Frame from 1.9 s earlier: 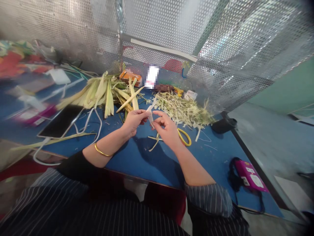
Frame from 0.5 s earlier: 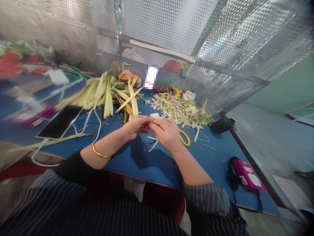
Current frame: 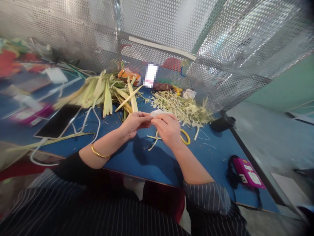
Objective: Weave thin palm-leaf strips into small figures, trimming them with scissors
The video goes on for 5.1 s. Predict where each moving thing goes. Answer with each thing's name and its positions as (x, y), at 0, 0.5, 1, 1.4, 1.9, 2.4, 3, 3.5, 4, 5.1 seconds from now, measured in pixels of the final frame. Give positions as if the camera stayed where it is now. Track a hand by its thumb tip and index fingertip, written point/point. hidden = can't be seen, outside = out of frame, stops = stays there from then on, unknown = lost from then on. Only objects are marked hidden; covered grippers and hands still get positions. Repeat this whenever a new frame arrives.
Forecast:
pale white leaf strip: (156, 113) (160, 113) (158, 123) (156, 121) (151, 117) (153, 118) (156, 122) (154, 120) stops
right hand: (155, 122)/(152, 122) (155, 120)/(159, 118) (155, 121)/(157, 123) (155, 121)/(161, 120) (155, 121)/(154, 120) (157, 120)/(156, 122) (159, 120)/(162, 116) (158, 120)/(161, 116) (160, 118)/(161, 108) (157, 121)/(154, 119)

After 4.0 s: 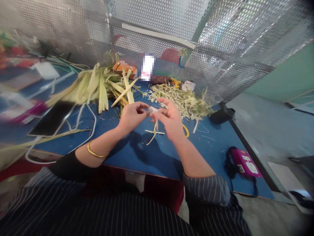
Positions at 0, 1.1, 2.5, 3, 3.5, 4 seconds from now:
pale white leaf strip: (151, 111) (152, 113) (154, 106) (155, 106) (156, 106) (151, 110)
right hand: (156, 112)/(158, 101) (154, 115)/(151, 112) (155, 113)/(154, 113) stops

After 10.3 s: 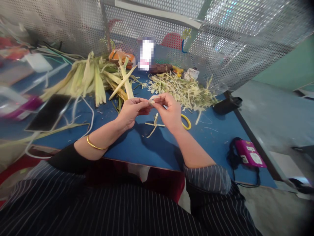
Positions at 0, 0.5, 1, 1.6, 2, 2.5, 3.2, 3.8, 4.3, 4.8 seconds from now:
pale white leaf strip: (152, 102) (151, 102) (152, 104) (150, 104) (151, 105) (150, 105) (144, 94) (141, 89) (142, 93) (139, 91)
red and yellow scissors: (183, 122) (183, 122) (183, 122) (183, 122) (183, 122) (183, 122) (173, 114) (167, 109) (163, 112) (162, 112)
left hand: (151, 103)/(150, 105) (151, 103)/(152, 104) (153, 107)/(152, 107) (152, 104)/(151, 105) (153, 105)/(150, 106) (152, 105)/(149, 106) (143, 95)/(143, 97) (139, 91)/(139, 92) (143, 94)/(140, 95) (140, 93)/(138, 93)
right hand: (154, 103)/(156, 101) (155, 103)/(154, 105) (155, 103)/(154, 105) (155, 104)/(153, 106) (155, 103)/(154, 106) (155, 103)/(153, 105) (178, 121)/(179, 108) (165, 120)/(169, 106) (161, 124)/(164, 109) (160, 124)/(164, 110)

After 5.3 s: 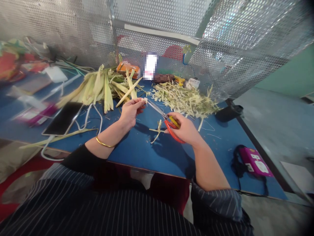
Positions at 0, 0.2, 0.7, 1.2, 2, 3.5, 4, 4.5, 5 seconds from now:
pale white leaf strip: (145, 100) (148, 103) (149, 103) (150, 106) (153, 108) (156, 111) (153, 109) (155, 110) (156, 112)
red and yellow scissors: (167, 119) (167, 119) (167, 121) (169, 118) (184, 122) stops
thin white thread: (210, 127) (210, 127) (210, 127) (210, 127) (210, 127) hidden (216, 130) (186, 148) (180, 157)
left hand: (146, 101)/(144, 101) (149, 104)/(147, 104) (150, 105)/(148, 105) (150, 104)/(149, 105) (154, 108)/(153, 108) (157, 111)/(153, 113) (154, 109)/(151, 111) (154, 110)/(152, 112) (156, 113)/(156, 114)
right hand: (165, 130)/(167, 116) (166, 129)/(167, 116) (166, 127)/(166, 119) (170, 123)/(169, 115) (153, 111)/(154, 109) (189, 109)/(186, 108) (215, 125)/(213, 127) (198, 134)/(195, 134) (157, 113)/(157, 114)

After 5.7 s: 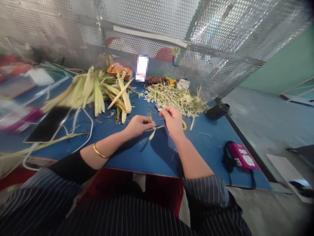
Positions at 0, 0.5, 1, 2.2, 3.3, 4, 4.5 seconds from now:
pale white leaf strip: (147, 114) (146, 115) (149, 116) (152, 115) (153, 119) (152, 117) (149, 116)
cross-shaped woven leaf figure: (149, 122) (146, 115) (149, 115) (151, 115) (151, 118) (151, 118) (147, 117)
right hand: (164, 109)/(163, 111) (152, 118)/(152, 120) (153, 118)/(152, 120) (156, 115)/(156, 115) (156, 116)/(158, 113) (155, 116)/(157, 114) (154, 116)/(154, 115)

